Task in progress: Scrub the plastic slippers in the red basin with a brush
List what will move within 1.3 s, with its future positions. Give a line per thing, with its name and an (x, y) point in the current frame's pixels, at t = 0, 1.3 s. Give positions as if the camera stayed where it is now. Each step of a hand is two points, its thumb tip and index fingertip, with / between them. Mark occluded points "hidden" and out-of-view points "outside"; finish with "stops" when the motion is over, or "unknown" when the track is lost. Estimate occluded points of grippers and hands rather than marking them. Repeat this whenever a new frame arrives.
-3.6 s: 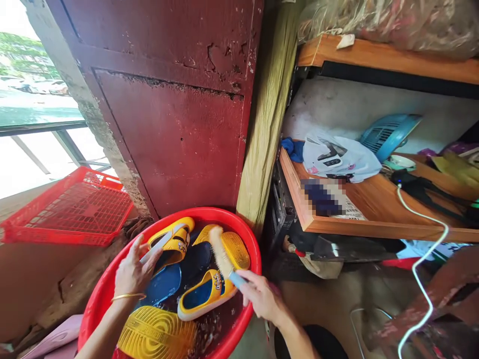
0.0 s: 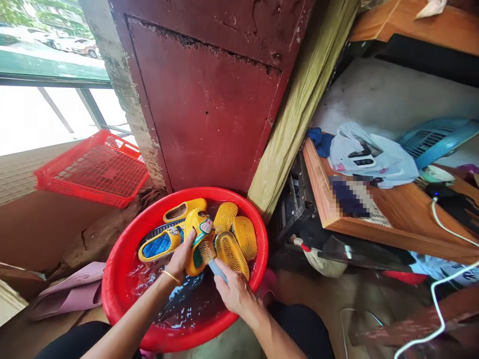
scrub brush with blue handle: (212, 259) (243, 224)
right hand: (219, 280)/(214, 261) (254, 253)/(252, 239)

